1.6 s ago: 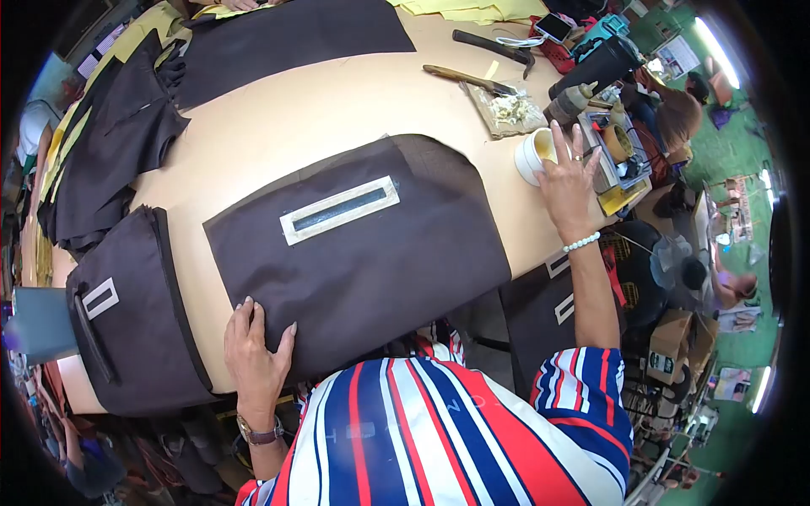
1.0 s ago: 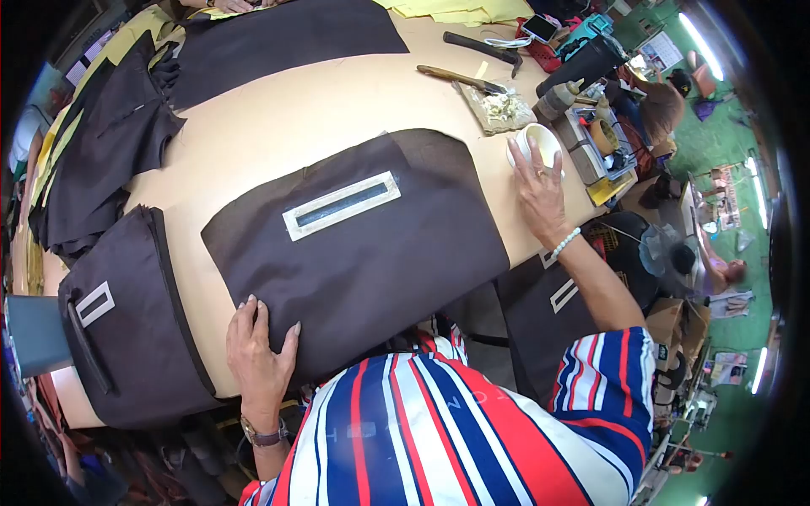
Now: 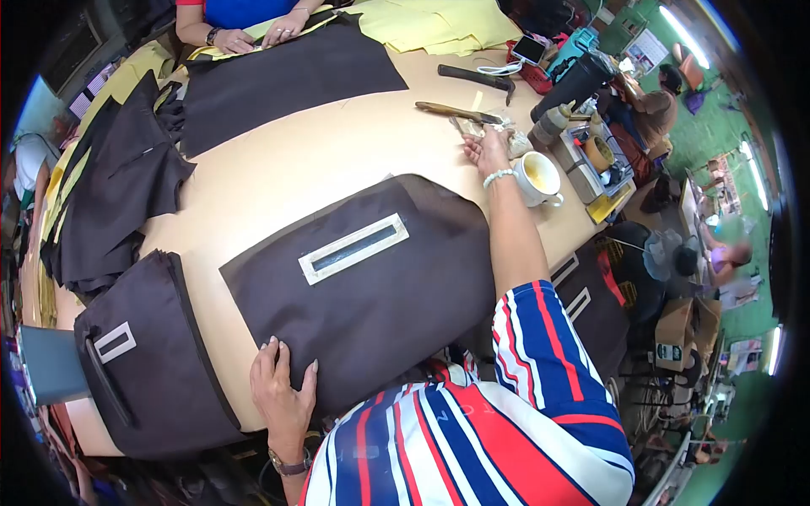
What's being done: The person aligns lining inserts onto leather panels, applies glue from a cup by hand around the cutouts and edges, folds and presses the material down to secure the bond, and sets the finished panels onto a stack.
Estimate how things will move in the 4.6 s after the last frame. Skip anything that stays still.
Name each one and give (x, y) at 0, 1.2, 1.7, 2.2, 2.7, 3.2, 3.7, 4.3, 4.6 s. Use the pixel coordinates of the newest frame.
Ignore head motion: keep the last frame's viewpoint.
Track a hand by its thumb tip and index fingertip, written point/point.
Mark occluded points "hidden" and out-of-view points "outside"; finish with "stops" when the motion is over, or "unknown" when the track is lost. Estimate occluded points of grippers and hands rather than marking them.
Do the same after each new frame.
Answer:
dark brown panel with framed slot: (370, 291) (370, 292) (369, 293) (370, 289) (398, 283) stops
cardboard pad with glue scraps: (494, 134) (501, 131) (497, 132) (484, 141) (482, 152) (474, 157) stops
wooden-handled brush: (459, 113) (459, 113) (459, 113) (455, 112) (434, 130) stops
left hand: (305, 367)/(283, 347) (307, 375)/(282, 351) (310, 373)/(284, 351) (306, 371)/(284, 350) (456, 159)/(459, 134) (446, 158)/(443, 140) (455, 180)/(444, 141) stops
right hand: (485, 124)/(493, 129) (467, 149)/(472, 137) (474, 148)/(483, 132) (449, 153)/(462, 139) (451, 185)/(455, 167) (490, 188)/(489, 163) (492, 161)/(495, 135) (492, 199)/(476, 167) (483, 139)/(455, 147)

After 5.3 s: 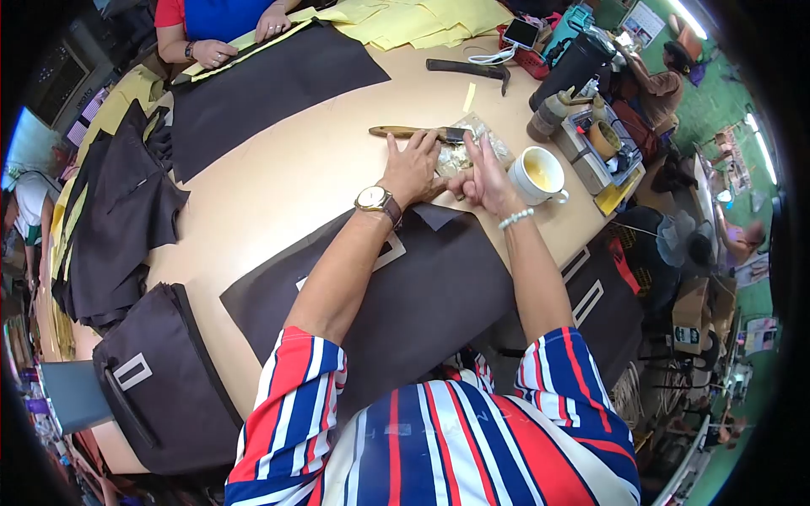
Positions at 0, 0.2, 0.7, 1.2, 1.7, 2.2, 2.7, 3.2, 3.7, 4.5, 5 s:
dark brown panel with framed slot: (392, 304) (392, 304) (392, 304) (392, 304) (392, 304) (392, 304) (392, 304) (392, 304) (392, 304) (392, 304) (362, 313)
left hand: (453, 184)/(436, 144) (451, 183)/(436, 142) (451, 182)/(435, 144) (453, 181)/(437, 142) (451, 182)/(436, 143) (450, 184)/(435, 145) (454, 170)/(438, 133) (455, 157)/(444, 123) (453, 160)/(445, 122) (454, 146)/(447, 122) (244, 348)/(208, 343)
right hand: (486, 132)/(467, 140) (476, 146)/(457, 164) (529, 171)/(484, 170) (481, 142)/(481, 154) (467, 170)/(477, 168) (458, 144)/(452, 157) (559, 187)/(507, 177) (491, 191)/(508, 158) (485, 169)/(492, 163) (495, 167)/(472, 121) (482, 255)/(517, 216)

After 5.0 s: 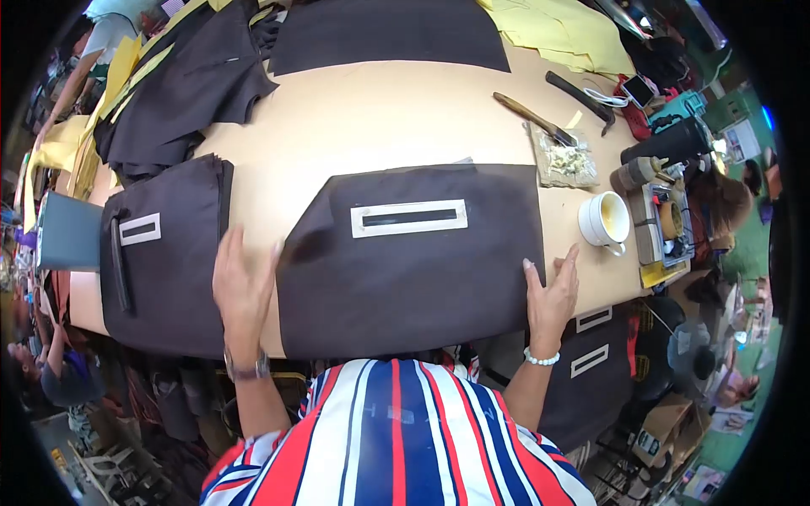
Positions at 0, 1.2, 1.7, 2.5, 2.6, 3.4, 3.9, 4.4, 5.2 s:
dark brown panel with framed slot: (410, 262) (382, 187) (370, 78) (382, 226) (383, 225) (386, 222) (385, 230) (384, 233) (385, 237)
left hand: (273, 247)/(237, 227) (212, 52)/(215, 36) (154, 173)/(152, 139) (267, 305)/(269, 286) stops
right hand: (534, 263)/(579, 245) (529, 26)/(523, 26) (633, 57)/(636, 35) (548, 257)/(576, 244) (553, 246)/(574, 233) (581, 175)/(584, 159) (580, 142)/(592, 124) (564, 153)/(577, 128) (564, 156)/(600, 148)

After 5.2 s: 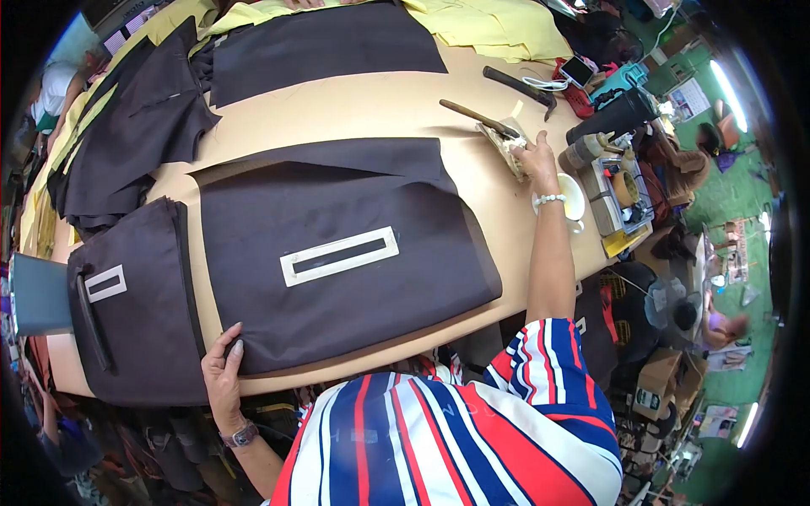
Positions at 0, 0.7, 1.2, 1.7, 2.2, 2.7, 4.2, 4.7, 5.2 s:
dark brown panel with framed slot: (344, 256) (342, 264) (339, 269) (330, 242) (322, 246) (328, 219) (325, 208) (320, 209) (307, 213)
left hand: (240, 344)/(240, 325) (241, 346)/(242, 327) (234, 324)/(234, 307) (232, 289)/(230, 266) (208, 237)/(208, 213) (207, 194)/(208, 178) (210, 161)/(212, 157) (262, 160)/(250, 129) (250, 292)/(220, 262)
right hand: (510, 147)/(544, 134) (544, 136)/(568, 127) (435, 168)/(453, 124) (356, 65)/(352, 24) (345, 198)/(319, 143) (402, 132)/(393, 96) (395, 100)/(404, 67) (394, 101)/(400, 66) (374, 99)/(392, 66)

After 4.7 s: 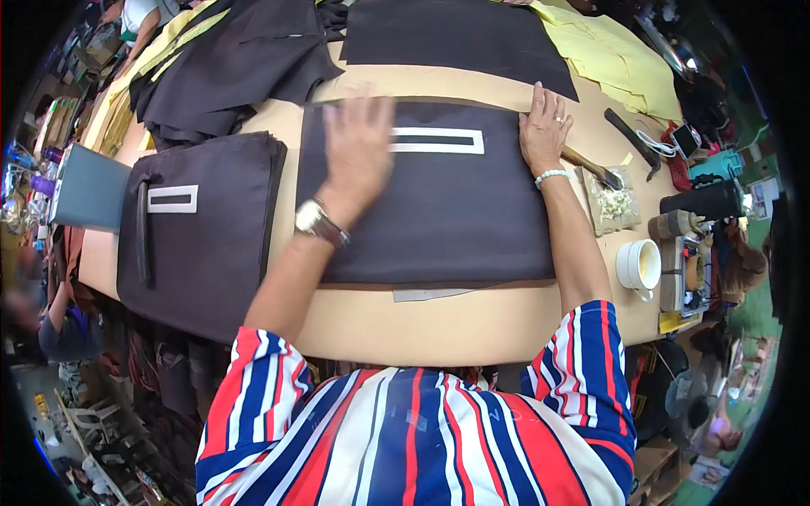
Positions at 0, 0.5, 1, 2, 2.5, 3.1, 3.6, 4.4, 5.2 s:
dark brown panel with framed slot: (428, 196) (419, 198) (436, 205) (449, 205) (448, 202) (439, 203) (436, 197) (433, 197) (535, 171)
left hand: (388, 130)/(385, 95) (333, 254)/(311, 216) (338, 256)/(314, 216) (335, 209)/(312, 199) (331, 199)/(309, 187) (329, 176)/(294, 150) (327, 168)/(299, 157) (318, 164)/(294, 132) (249, 104)/(262, 67)
right hand: (522, 114)/(538, 83) (512, 108)/(537, 82) (428, 322)/(449, 275) (577, 300)/(609, 272) (596, 292)/(615, 265) (582, 204)/(608, 192) (539, 155)/(580, 144) (535, 157)/(575, 145) (652, 152)/(689, 141)

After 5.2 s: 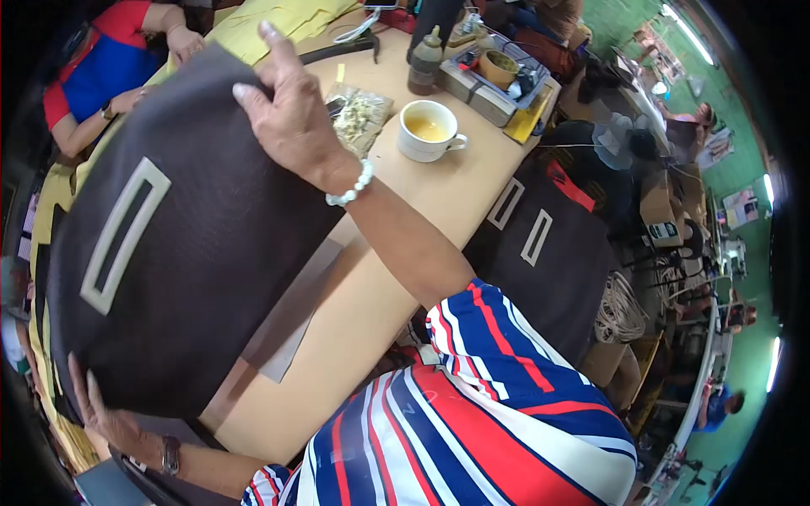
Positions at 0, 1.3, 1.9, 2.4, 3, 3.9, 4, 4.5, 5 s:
dark brown panel with framed slot: (190, 247) (579, 290) (549, 283) (542, 243) (542, 243) hidden hidden hidden hidden
left hand: (91, 382)/(75, 359) (521, 322)/(533, 310) (493, 318)/(499, 306) (504, 287)/(502, 268) (269, 274)/(318, 264) (176, 446)/(184, 444) (157, 443)/(161, 438) (164, 419)/(172, 414) outside
right hand: (240, 95)/(267, 29) (613, 221)/(619, 201) (569, 217)/(578, 202) (554, 203)/(573, 192) (285, 265)/(319, 177) (222, 471)/(154, 363) (229, 473)/(155, 357) (265, 494)/(162, 392) (170, 411)/(158, 393)

